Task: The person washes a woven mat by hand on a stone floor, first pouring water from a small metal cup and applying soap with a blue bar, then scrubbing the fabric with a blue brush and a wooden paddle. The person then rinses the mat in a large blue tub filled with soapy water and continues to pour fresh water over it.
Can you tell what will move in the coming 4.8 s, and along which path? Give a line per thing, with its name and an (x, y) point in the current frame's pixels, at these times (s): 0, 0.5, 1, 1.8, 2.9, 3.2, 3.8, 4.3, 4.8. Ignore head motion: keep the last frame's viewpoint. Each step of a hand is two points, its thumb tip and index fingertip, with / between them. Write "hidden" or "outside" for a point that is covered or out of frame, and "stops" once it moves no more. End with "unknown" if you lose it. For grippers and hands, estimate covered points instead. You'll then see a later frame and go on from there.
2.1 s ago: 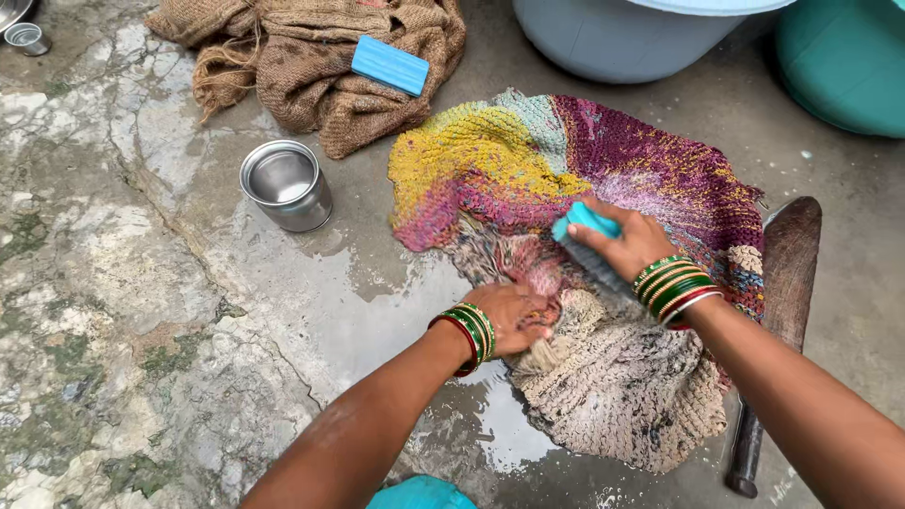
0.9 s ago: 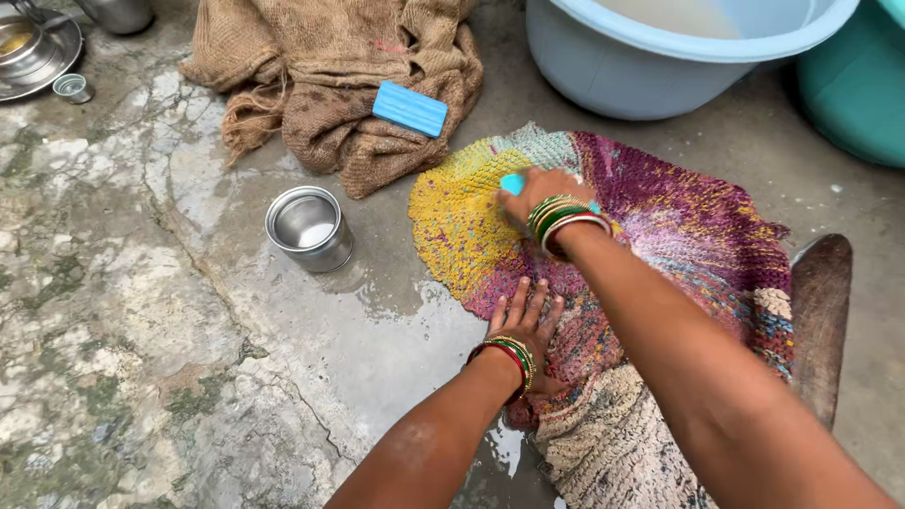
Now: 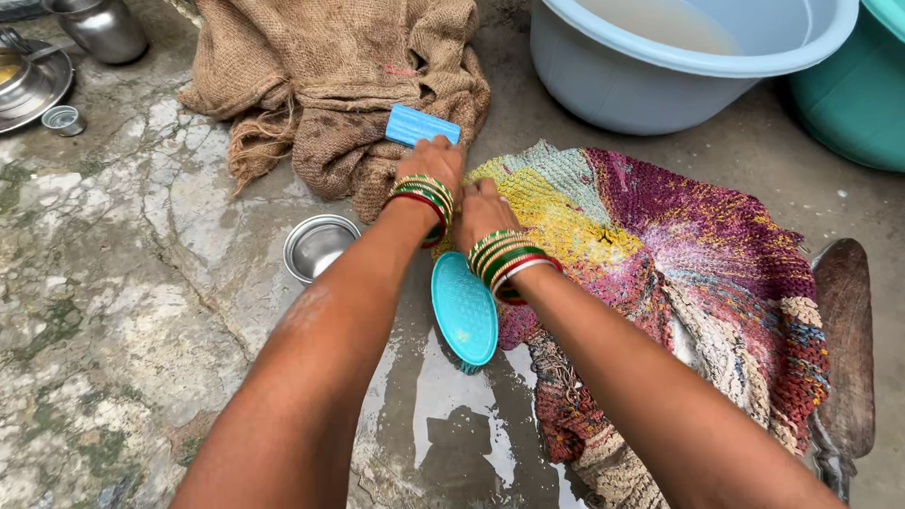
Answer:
multicolored woven mat: (643, 297) (639, 272) (656, 303) (651, 288) (641, 304) (639, 298) (649, 308) (653, 336) (649, 357)
turquoise oval scrub brush: (464, 308) (464, 308) (464, 308) (464, 308) (591, 175) (603, 195) (641, 238) (643, 292) (534, 290)
blue soap bar: (423, 127) (432, 108) (560, 225) (454, 111) (408, 138) stops
left hand: (455, 185)/(448, 155) (413, 130)/(419, 75) (559, 252)/(539, 206) (469, 128)/(424, 124) (567, 323)/(520, 256) (569, 336)/(531, 263) (544, 328)/(554, 288) (616, 367)/(588, 308) (609, 411)/(580, 341)
right hand: (462, 213)/(464, 192) (462, 248)/(461, 187) (589, 261)/(600, 243) (553, 267)/(565, 244) (553, 191)/(563, 151) (580, 205)/(585, 164) (616, 255)/(616, 209) (630, 264)/(630, 226) (525, 312)/(503, 274)

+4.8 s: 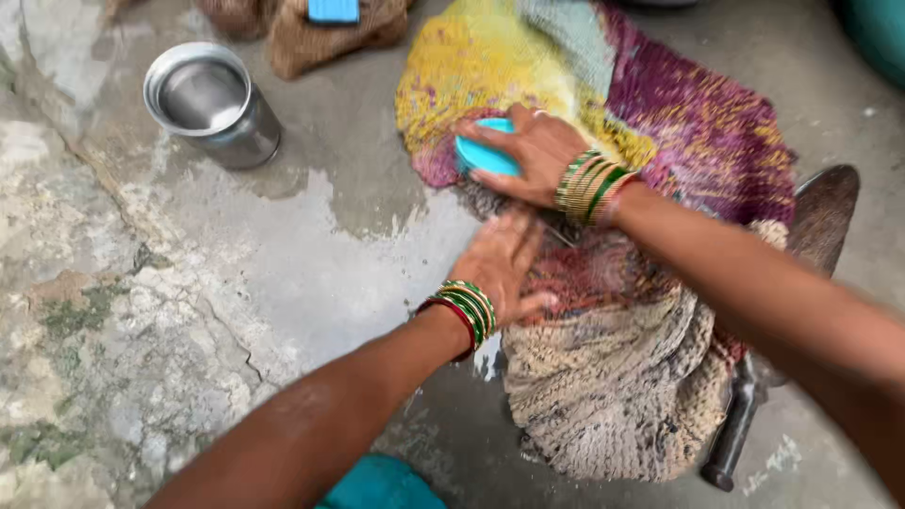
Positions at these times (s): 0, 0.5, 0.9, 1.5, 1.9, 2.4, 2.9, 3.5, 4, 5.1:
multicolored woven mat: (608, 240) (625, 178) (599, 211) (634, 186) (658, 178) (649, 173) (648, 221) (658, 225) (638, 215) (650, 211)
turquoise oval scrub brush: (491, 150) (520, 181) (479, 77) (500, 197) (525, 137) (555, 148) (534, 152) (527, 115) outside (326, 53)
left hand: (553, 292)/(538, 217) (532, 295)/(543, 246) (539, 294)/(570, 267) (491, 287)/(532, 266) (511, 285)/(562, 268) (506, 284)/(559, 266) (536, 242)/(561, 236) (536, 278)/(559, 228) (535, 270)/(562, 216) (560, 249)/(571, 219)
right hand: (479, 178)/(459, 128) (511, 223)/(474, 178) (463, 97)/(462, 48) (494, 229)/(466, 176) (522, 165)/(499, 111) (536, 218)/(509, 162) (520, 196)/(510, 136) (508, 172)/(493, 120) (493, 43)/outside (329, 100)/(343, 44)

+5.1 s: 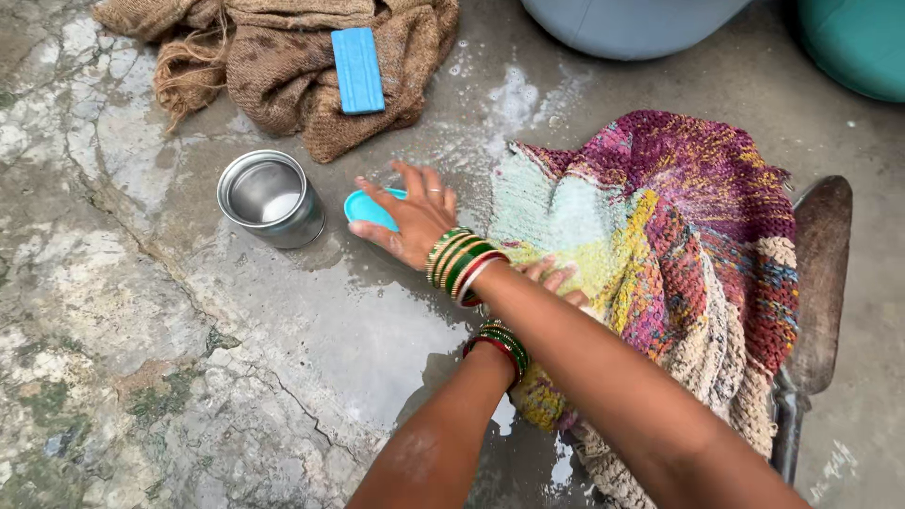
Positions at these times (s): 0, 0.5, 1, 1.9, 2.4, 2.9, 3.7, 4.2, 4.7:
multicolored woven mat: (651, 283) (635, 329) (811, 26) (579, 193) (599, 247) (600, 189) (640, 170) stops
turquoise oval scrub brush: (379, 211) (427, 212) stops
small steel cup: (270, 199) (270, 199) (270, 199) (293, 160) (618, 104) outside outside outside outside
large light blue tub: (633, 24) (633, 24) (633, 24) (633, 24) (633, 24) (633, 24) outside outside outside
left hand: (575, 328)/(581, 298) (528, 251)/(515, 240) outside (324, 157)/(299, 153) (548, 38)/(540, 80) (605, 190)/(574, 106) outside outside outside
right hand: (364, 228)/(371, 182) (630, 257)/(649, 238) outside (488, 181)/(491, 151) (659, 34)/(623, 93) outside outside (635, 22)/(627, 24) outside

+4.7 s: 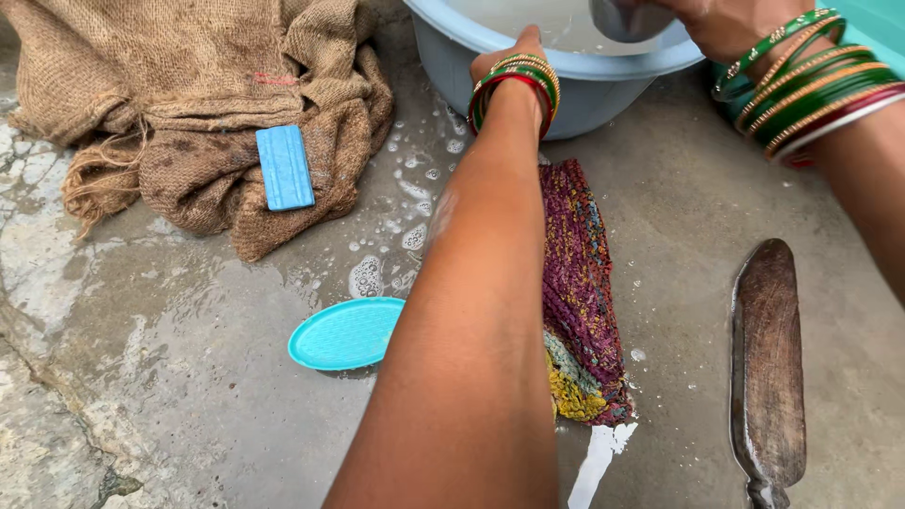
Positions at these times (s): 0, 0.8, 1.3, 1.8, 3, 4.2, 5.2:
multicolored woven mat: (577, 297) (587, 305) (547, 349) (530, 287) (530, 287) (567, 362) (584, 401)
small steel cup: (631, 17) (824, 99) (687, 128) (558, 38) (625, 48) (718, 174) (718, 174)
large light blue tub: (566, 49) (625, 59) (625, 59) (564, 77) (544, 108) stops
left hand: (534, 25)/(523, 59) (601, 54)/(549, 52) (585, 235)/(559, 208) (513, 16)/(501, 58) (564, 170)/(508, 131) (547, 438)/(546, 425) (608, 372)/(558, 365)
right hand: (635, 13)/outside (740, 83)/(801, 74) (657, 160)/(651, 146) (561, 42)/(601, 37) (683, 64)/(704, 26) (619, 347)/(610, 330) (705, 303)/(674, 309)

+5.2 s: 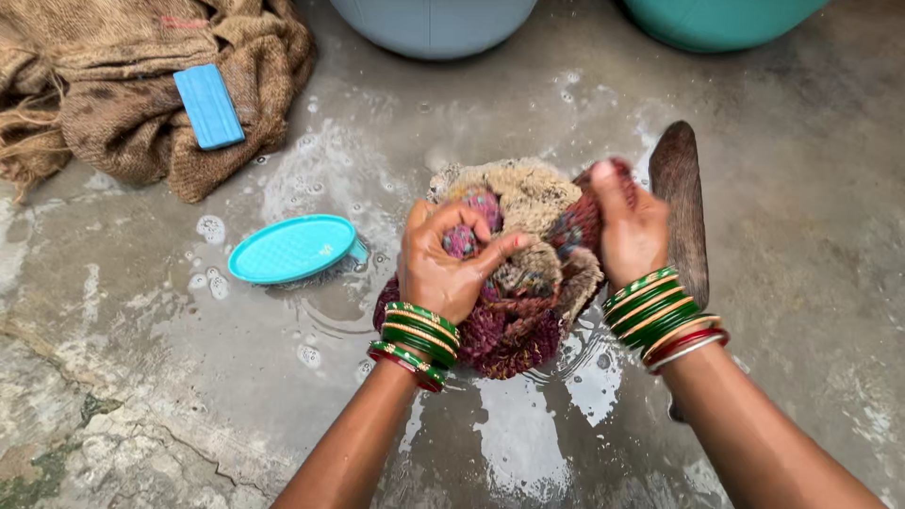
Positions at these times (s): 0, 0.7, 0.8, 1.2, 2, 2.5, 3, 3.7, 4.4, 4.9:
multicolored woven mat: (509, 269) (508, 253) (500, 231) (496, 252) (495, 236) (473, 252) (498, 278) (474, 247) (492, 244) (490, 271)
wooden washing paddle: (682, 240) (682, 240) (695, 244) (674, 274) (630, 82) (516, 250) (747, 8) (515, 108) (536, 235) (724, 42)
left hand: (522, 235)/(480, 238) (518, 211)/(509, 152) (523, 254)/(517, 168) (469, 273)/(476, 202) (457, 231)/(410, 183) (433, 253)/(399, 240) (452, 222)/(446, 201) (443, 288)/(421, 244) (467, 296)/(452, 241) (442, 272)/(445, 247)
right hand: (605, 165)/(588, 183) (635, 304)/(678, 273) (656, 316)/(711, 292) (669, 331)/(669, 335) (696, 228)/(663, 257) (586, 259)/(600, 288) (701, 139)/(672, 135) (589, 247)/(605, 276) (602, 267)/(601, 288) (684, 180)/(640, 209)

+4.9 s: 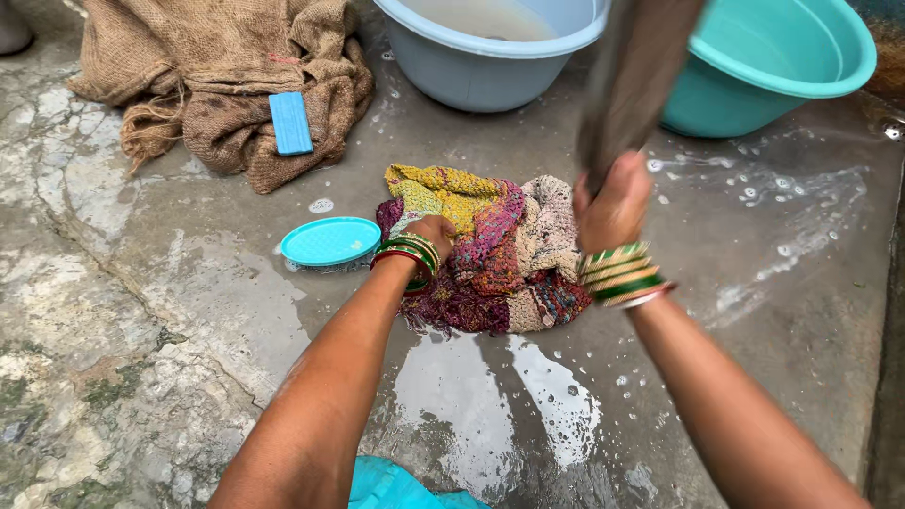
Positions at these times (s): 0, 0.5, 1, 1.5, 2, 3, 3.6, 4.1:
multicolored woven mat: (484, 249) (483, 252) (490, 239) (489, 244) (493, 242) (490, 240) (545, 169) (492, 217)
wooden washing paddle: (636, 78) (613, 104) (589, 130) (473, 163) (520, 217) (754, 129) (774, 141) (516, 115)
left hand: (444, 245)/(450, 227) (429, 258)/(431, 233) (425, 282)/(431, 230) (430, 279)/(424, 229) (442, 282)/(430, 237) (495, 287)/(466, 238) (513, 86)/(504, 83) (450, 224)/(418, 171)
right hand: (619, 172)/(597, 199) (651, 65)/(599, 94) (605, 124)/(575, 163) (566, 225)/(563, 264) (576, 242)/(576, 273) (778, 84)/(728, 115) outside/(746, 81) (589, 196)/(581, 247)

